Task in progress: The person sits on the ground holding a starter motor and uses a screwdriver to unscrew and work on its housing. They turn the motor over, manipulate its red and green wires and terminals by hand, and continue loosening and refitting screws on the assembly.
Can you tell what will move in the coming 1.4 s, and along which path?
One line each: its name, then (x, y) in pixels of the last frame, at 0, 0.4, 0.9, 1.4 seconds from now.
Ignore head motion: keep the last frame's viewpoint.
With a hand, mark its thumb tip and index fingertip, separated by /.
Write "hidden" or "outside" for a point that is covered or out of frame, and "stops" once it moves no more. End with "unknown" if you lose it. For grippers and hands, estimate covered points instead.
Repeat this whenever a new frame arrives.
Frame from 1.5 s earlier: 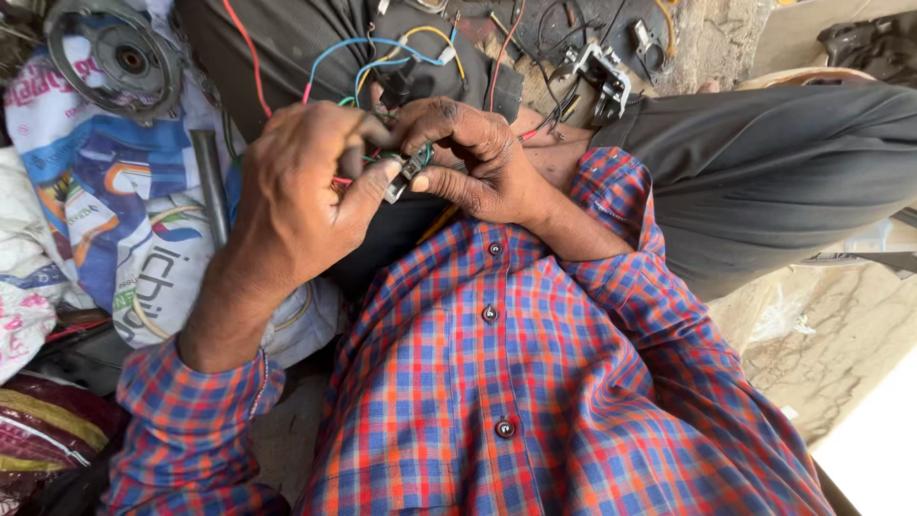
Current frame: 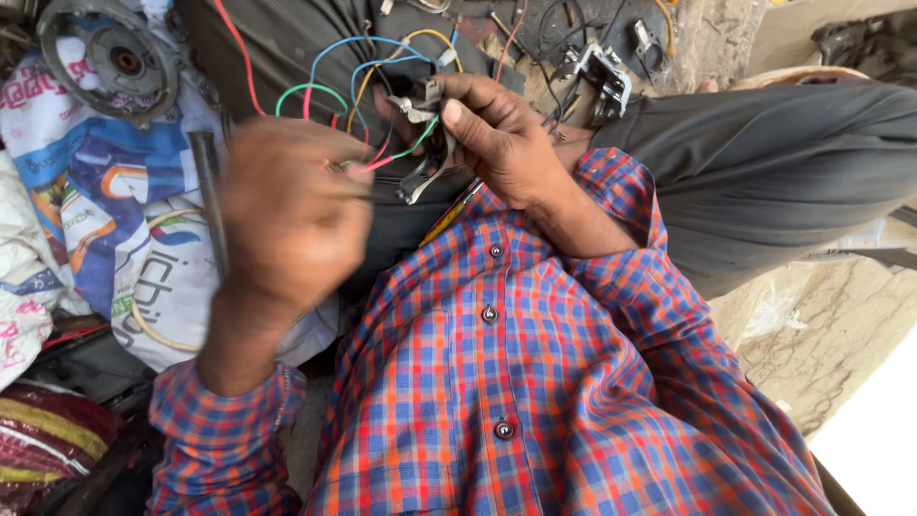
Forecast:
black and metal motor end bracket: (427, 136) (415, 109) (594, 88) (521, 114)
motor stator with colored wires: (337, 143) (291, 153) (296, 174) (319, 188)
long metal screw: hidden hidden (445, 240) (242, 310)
left hand: (352, 164)/(342, 160) (382, 147)/(353, 159) (416, 221)/(408, 227) (292, 275)/(298, 256)
right hand: (451, 112)/(429, 88) (432, 177)/(441, 93) (651, 80)/(592, 36) (558, 129)/(528, 70)

